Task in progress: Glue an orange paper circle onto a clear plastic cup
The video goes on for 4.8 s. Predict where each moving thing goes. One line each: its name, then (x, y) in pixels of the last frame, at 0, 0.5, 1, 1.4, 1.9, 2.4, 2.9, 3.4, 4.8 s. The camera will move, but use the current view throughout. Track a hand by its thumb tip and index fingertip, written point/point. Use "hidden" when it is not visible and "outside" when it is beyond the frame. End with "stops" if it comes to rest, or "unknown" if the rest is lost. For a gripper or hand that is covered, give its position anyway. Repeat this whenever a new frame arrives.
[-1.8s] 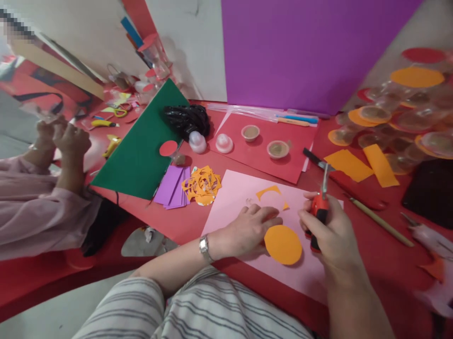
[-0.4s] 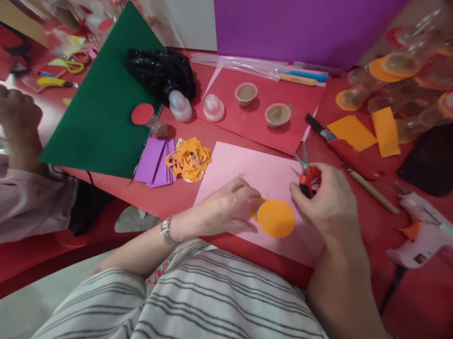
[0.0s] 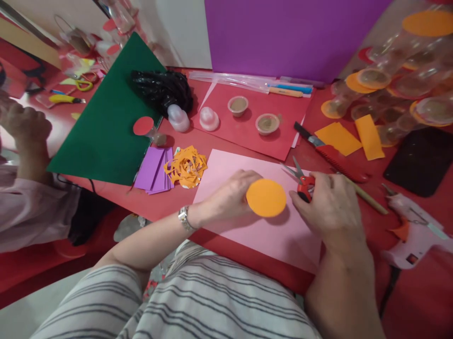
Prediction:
clear plastic cup hourglass with orange paper circles: (265, 199) (272, 186) (260, 190) (266, 191) (265, 185) (263, 186) (264, 182) (263, 186) (278, 192)
left hand: (264, 206)/(269, 192) (269, 194)/(269, 187) unknown
right hand: (293, 190)/(305, 179) (301, 190)/(310, 176) (248, 204)/(252, 170) (248, 202)/(251, 171) (250, 199)/(255, 167) (246, 201)/(253, 167) (246, 199)/(253, 166) (245, 198)/(255, 169) (279, 191)/(277, 163)

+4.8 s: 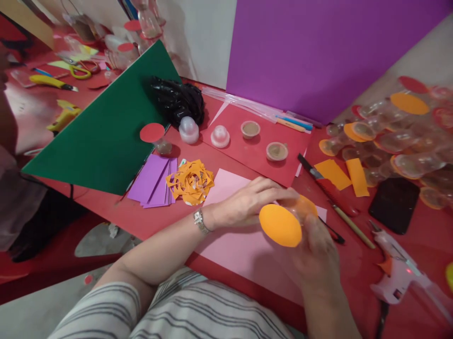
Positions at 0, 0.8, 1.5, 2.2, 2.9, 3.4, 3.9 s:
clear plastic cup hourglass with orange paper circles: (289, 220) (268, 214) (265, 216) (263, 214) (261, 212) (261, 211) (260, 216)
left hand: (278, 217)/(295, 197) (265, 227)/(285, 197) (270, 229)/(288, 198) (268, 230)/(287, 197) (265, 224)/(281, 206) (261, 221)/(276, 216) (262, 226)/(285, 209)
right hand: (292, 220)/(292, 192) (257, 231)/(279, 200) (256, 243)/(269, 206) (253, 243)/(265, 207) (252, 240)/(258, 209) (255, 234)/(254, 212) (256, 227)/(257, 206)

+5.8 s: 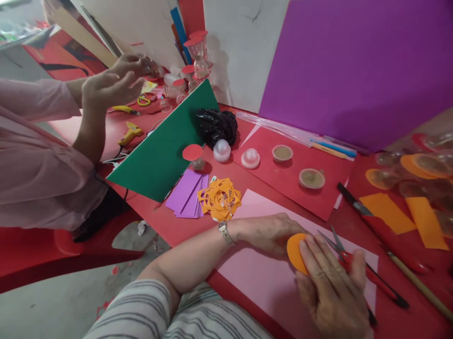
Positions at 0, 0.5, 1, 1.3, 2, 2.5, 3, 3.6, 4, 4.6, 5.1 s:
clear plastic cup hourglass with orange paper circles: (296, 252) (298, 252) (295, 251) (297, 250) (302, 244) (299, 239) stops
left hand: (299, 265)/(311, 255) (298, 260)/(296, 254) (292, 263)/(311, 242) (294, 258)/(314, 239) (306, 251)/(304, 248) (301, 248)/(309, 242) (300, 248)/(306, 245) (304, 258)/(309, 239) (303, 251)/(305, 247) (304, 261)/(309, 244) (304, 258)/(311, 246)
right hand: (296, 268)/(307, 242) (298, 264)/(296, 243) (300, 268)/(303, 239) (301, 269)/(306, 239) (302, 263)/(298, 240) (297, 259)/(296, 237) (302, 265)/(305, 237) (294, 259)/(303, 232) (294, 260)/(304, 234) (296, 262)/(303, 239) (294, 260)/(299, 238)

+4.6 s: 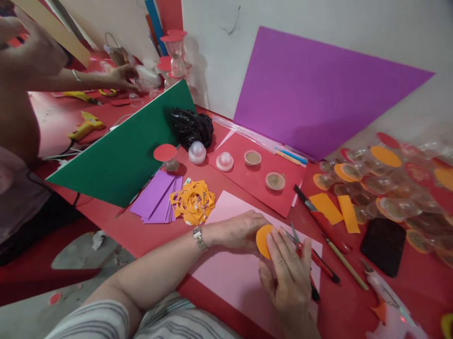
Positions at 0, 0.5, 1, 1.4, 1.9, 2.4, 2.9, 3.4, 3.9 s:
left hand: (268, 256)/(273, 240) (268, 253)/(274, 242) (265, 248)/(268, 246) (265, 249)/(272, 246) (267, 250)/(270, 243) (265, 249)/(267, 245) (267, 248)/(271, 242) (266, 245)/(275, 240) (271, 248)/(282, 237)

